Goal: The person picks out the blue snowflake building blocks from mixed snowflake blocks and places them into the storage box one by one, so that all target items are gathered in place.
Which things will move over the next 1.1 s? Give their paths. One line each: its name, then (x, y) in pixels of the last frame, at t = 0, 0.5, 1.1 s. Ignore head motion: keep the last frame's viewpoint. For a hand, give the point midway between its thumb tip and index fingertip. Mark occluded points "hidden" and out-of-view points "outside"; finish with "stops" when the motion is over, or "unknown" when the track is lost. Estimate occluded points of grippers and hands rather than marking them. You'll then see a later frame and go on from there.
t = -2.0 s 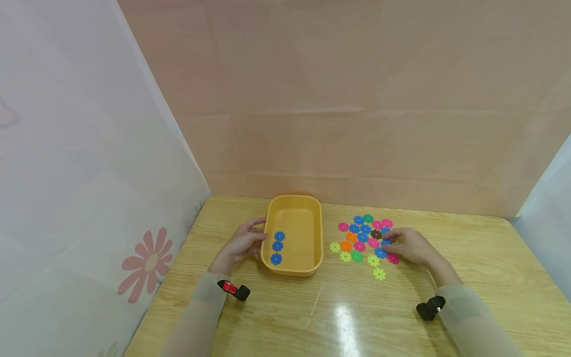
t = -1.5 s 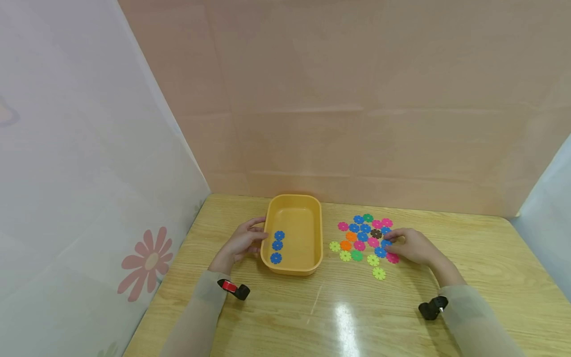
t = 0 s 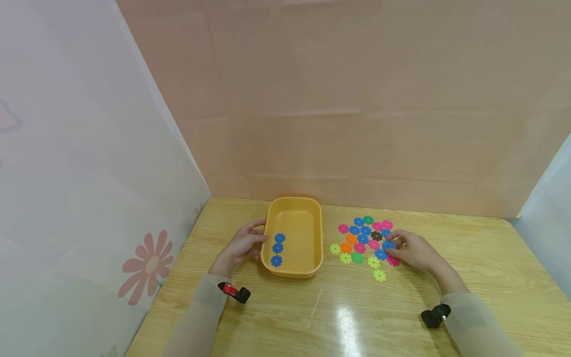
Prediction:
blue snowflake block: (389, 246) (387, 243) (374, 234)
right hand: (392, 248) (391, 245) (380, 238)

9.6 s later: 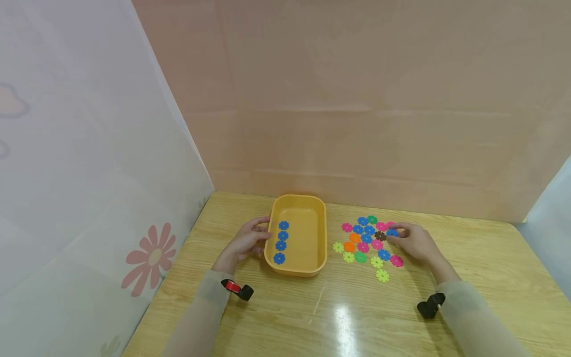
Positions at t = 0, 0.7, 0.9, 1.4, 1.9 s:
blue snowflake block: (393, 233) (392, 232) (392, 230) (383, 225) (372, 220)
right hand: (395, 235) (394, 235) (392, 232) (385, 227) (374, 223)

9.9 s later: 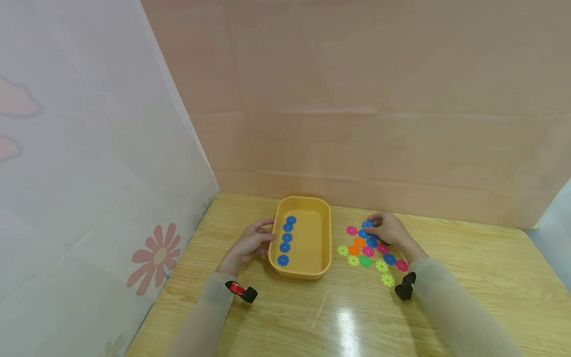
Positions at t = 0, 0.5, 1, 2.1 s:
blue snowflake block: (368, 225) (366, 224) (365, 221) (316, 226)
right hand: (373, 226) (371, 227) (369, 222) (323, 228)

